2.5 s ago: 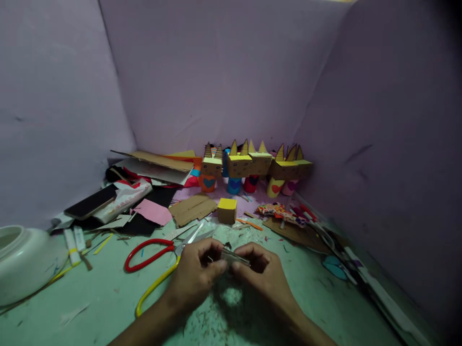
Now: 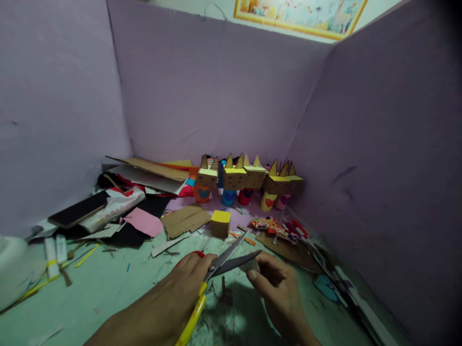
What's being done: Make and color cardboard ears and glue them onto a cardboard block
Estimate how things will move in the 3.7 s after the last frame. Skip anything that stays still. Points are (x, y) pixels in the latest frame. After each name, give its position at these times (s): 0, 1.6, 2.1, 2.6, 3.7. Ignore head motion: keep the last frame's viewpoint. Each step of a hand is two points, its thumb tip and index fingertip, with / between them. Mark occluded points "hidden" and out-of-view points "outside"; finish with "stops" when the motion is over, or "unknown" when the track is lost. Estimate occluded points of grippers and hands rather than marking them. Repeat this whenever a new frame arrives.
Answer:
scissors with red and yellow handles: (207, 276) hidden (202, 269) hidden (195, 272)
small colored cardboard ear: (250, 265) (249, 272) (244, 270) (245, 274) (231, 279)
small colored cardboard ear: (250, 266) (249, 273) (245, 272) (245, 275) (231, 281)
right hand: (246, 270)/(246, 274) (246, 277)/(241, 284) (245, 278)/(245, 286) (240, 279)/(237, 285) (227, 292)/(226, 285)

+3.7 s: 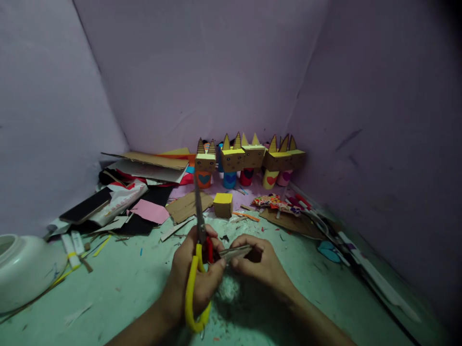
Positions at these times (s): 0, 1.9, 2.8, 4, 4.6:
scissors with red and yellow handles: (200, 248) (219, 262) (208, 253) (197, 248) (158, 246)
small colored cardboard ear: (236, 252) (259, 239) (250, 237) (243, 246) (237, 238)
small colored cardboard ear: (236, 254) (259, 240) (250, 237) (243, 247) (237, 239)
left hand: (223, 258)/(214, 239) (210, 281)/(228, 261) (199, 273)/(213, 239) (199, 254)/(205, 250) (145, 252)/(158, 229)
right hand: (233, 263)/(232, 258) (250, 247)/(247, 248) (242, 242)/(240, 241) (242, 237)/(240, 238) (237, 243)/(236, 245)

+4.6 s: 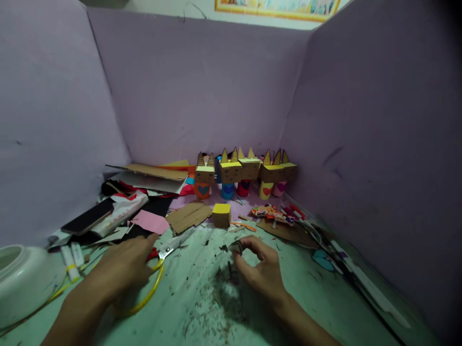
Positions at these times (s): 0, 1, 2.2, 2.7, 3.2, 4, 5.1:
cardboard block with yellow top: (222, 214) (222, 214) (222, 214) (222, 214) (222, 214) (243, 217) (264, 265)
small colored cardboard ear: (235, 247) (217, 251) (220, 260) (216, 260) (221, 254) (204, 241) (265, 241)
small colored cardboard ear: (236, 248) (218, 250) (222, 258) (235, 245) (225, 252) (221, 259) (221, 259)
left hand: (146, 262)/(159, 239) (221, 248)/(215, 258) (220, 252)/(222, 254) (214, 252)/(215, 256) (228, 257)/(225, 261) (207, 240)/(202, 248) (265, 246)/(266, 248)
right hand: (236, 251)/(235, 253) (226, 255)/(217, 254) (227, 265)/(226, 255) (239, 250)/(239, 241) (227, 259)/(227, 253) (239, 230)/(244, 200) (278, 250)/(277, 224)

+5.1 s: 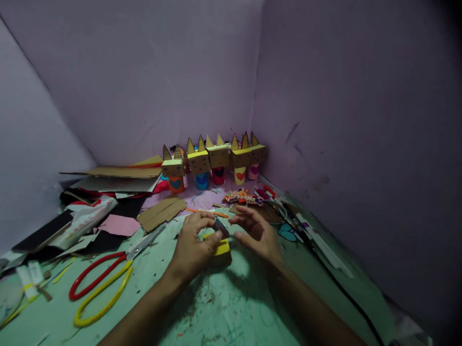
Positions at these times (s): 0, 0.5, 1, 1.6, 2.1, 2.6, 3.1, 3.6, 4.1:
cardboard block with yellow top: (219, 251) (216, 248) (186, 226) (219, 256) stops
small colored cardboard ear: (222, 228) (234, 216) (245, 213) (229, 237) (226, 239) stops
small colored cardboard ear: (188, 251) (188, 251) (188, 251) (188, 251) (189, 250) (190, 248) (205, 239) (209, 242) (209, 243)
left hand: (221, 232)/(223, 234) (215, 246)/(213, 215) (194, 234)/(184, 212) (219, 272)/(214, 233) (209, 257)/(199, 221) (191, 247)/(191, 256) (203, 243)/(210, 244) (206, 246)/(212, 249) (206, 246)/(212, 249)
right hand: (233, 234)/(236, 209) (235, 224)/(236, 209) (247, 219)/(249, 211) (230, 242)/(229, 239) (230, 244)/(228, 241) stops

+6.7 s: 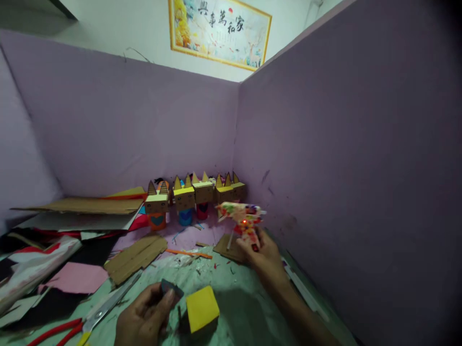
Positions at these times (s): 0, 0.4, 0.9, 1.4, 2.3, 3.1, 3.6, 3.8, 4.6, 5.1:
cardboard block with yellow top: (202, 311) (202, 311) (208, 310) (201, 301) (207, 309) (204, 309) (205, 309) (205, 309) (208, 307) (208, 307)
small colored cardboard ear: (171, 290) (178, 293) (192, 316) (185, 299) hidden hidden hidden hidden (193, 325) (195, 325)
colorful patterned hot glue gun: (243, 218) (260, 262) (249, 281) (250, 277) hidden (243, 297) (245, 294) (248, 291) (227, 252) (249, 278)
left hand: (176, 286)/(171, 290) (183, 294)/(181, 297) (196, 324)/(203, 316) (190, 303)/(193, 296) outside outside outside/(208, 340) outside/(207, 339) (195, 333)/(203, 320) (198, 330)/(205, 321)
right hand: (241, 237)/(242, 235) (262, 288)/(262, 296) (257, 297)/(259, 318) (257, 296)/(259, 307) unknown

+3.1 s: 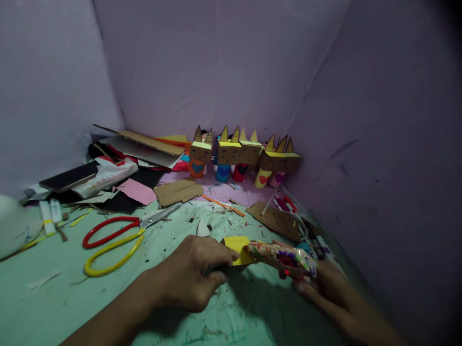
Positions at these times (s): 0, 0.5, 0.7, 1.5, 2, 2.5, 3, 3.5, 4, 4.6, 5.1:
small colored cardboard ear: hidden hidden hidden (226, 259) (228, 260) (227, 263) (227, 265) (225, 267) (225, 265) (226, 262) (223, 235)
colorful patterned hot glue gun: (283, 259) (284, 257) (288, 256) (268, 214) (291, 245) (287, 257) (284, 257) (281, 255) (280, 255) (300, 231) (257, 211)
left hand: (220, 278)/(233, 285) (223, 277)/(240, 277) (224, 277)/(239, 275) (228, 266)/(235, 259) (230, 265)/(237, 261) (230, 268)/(237, 266) (229, 272)/(238, 274) (228, 271)/(239, 272) (228, 272)/(237, 275) (229, 269)/(236, 269) (229, 236)/(223, 242)
right hand: (294, 284)/(283, 270) (293, 278)/(283, 269) (297, 277)/(289, 271) (258, 234)/(254, 225) (294, 263)/(279, 257) (290, 277)/(288, 277) (288, 275)/(283, 274) (286, 278)/(276, 271) (287, 278)/(280, 274) (291, 251)/(284, 247) (249, 225)/(254, 229)

